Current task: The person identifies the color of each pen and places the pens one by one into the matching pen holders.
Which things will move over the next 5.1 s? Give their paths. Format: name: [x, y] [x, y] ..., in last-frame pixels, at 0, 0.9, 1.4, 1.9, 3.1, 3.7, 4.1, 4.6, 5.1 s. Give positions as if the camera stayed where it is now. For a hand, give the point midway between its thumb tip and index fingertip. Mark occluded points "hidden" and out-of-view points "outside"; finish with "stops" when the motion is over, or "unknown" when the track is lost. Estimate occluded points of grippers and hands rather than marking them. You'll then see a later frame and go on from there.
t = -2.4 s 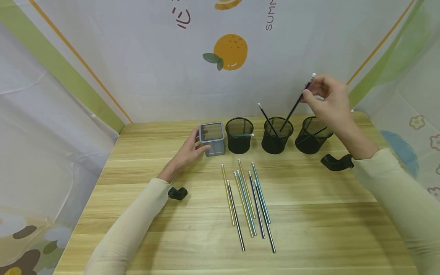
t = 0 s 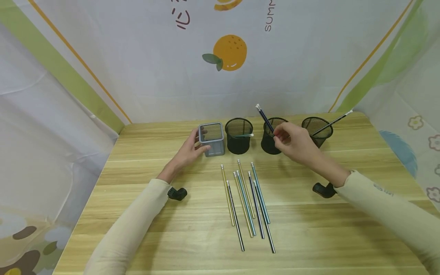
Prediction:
teal pencil: [261, 192] [261, 192] [261, 193] [264, 193] [274, 192] [278, 188] [279, 182] [277, 169] [274, 151]
right hand: [273, 138] [258, 170] [253, 174] [254, 175] [261, 175] [265, 170] [267, 163] [270, 152] [271, 135]

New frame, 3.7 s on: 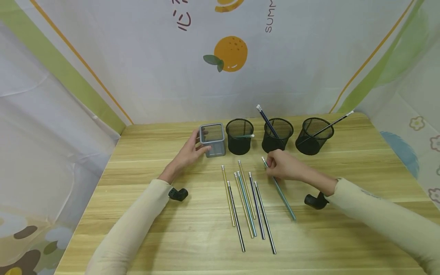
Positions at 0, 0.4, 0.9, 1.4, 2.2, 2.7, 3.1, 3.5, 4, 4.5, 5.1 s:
teal pencil: [278, 189] [279, 182] [277, 169] [275, 151] [279, 119] [278, 108] [269, 112] [263, 117] [256, 123] [249, 130] [246, 131]
right hand: [266, 170] [268, 163] [270, 152] [271, 136] [284, 106] [286, 98] [279, 99] [272, 103] [260, 111] [252, 120] [248, 124]

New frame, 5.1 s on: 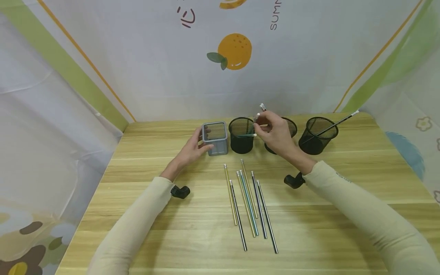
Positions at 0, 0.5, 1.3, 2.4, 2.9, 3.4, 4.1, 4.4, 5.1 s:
black pencil: [267, 217] [267, 217] [267, 217] [268, 217] [276, 214] [283, 205] [286, 179] [289, 160] [325, 103]
right hand: [251, 122] [254, 130] [262, 155] [261, 191] [262, 190] [265, 186] [271, 163] [278, 145] [331, 88]

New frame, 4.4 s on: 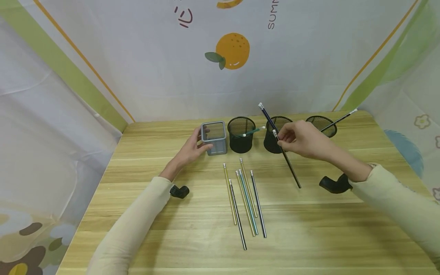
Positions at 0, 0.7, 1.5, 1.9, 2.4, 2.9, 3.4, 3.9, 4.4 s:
black pencil: [287, 159] [322, 102] [329, 115] [320, 125] [319, 127] [315, 123] stops
right hand: [277, 144] [328, 87] [336, 102] [325, 114] [323, 119] [315, 130] [293, 146] [269, 166] [254, 184]

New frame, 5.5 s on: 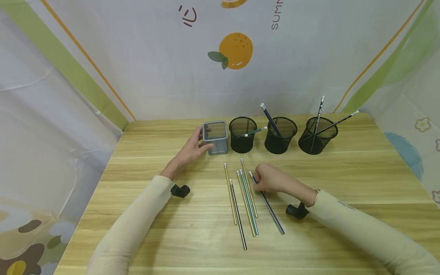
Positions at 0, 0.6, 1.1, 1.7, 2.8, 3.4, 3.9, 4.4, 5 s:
dark blue pencil: [267, 203] [268, 198] [271, 189] [281, 168] [299, 114] [298, 109] [284, 126] [278, 131] [272, 127]
right hand: [257, 186] [257, 181] [262, 172] [275, 152] [301, 103] [301, 98] [282, 117] [273, 126] [277, 128]

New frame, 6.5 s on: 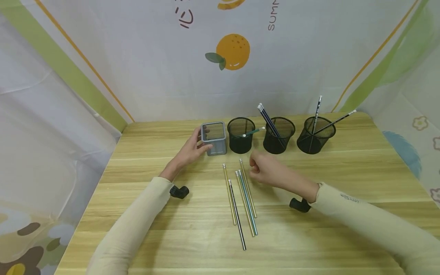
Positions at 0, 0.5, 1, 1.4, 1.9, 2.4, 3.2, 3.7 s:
yellow pencil: [248, 188] [249, 188] [254, 187] [257, 187] [253, 181] [243, 167] [226, 133] [213, 119]
right hand: [248, 170] [246, 178] [247, 179] [249, 180] [245, 174] [236, 160] [223, 131] [209, 120]

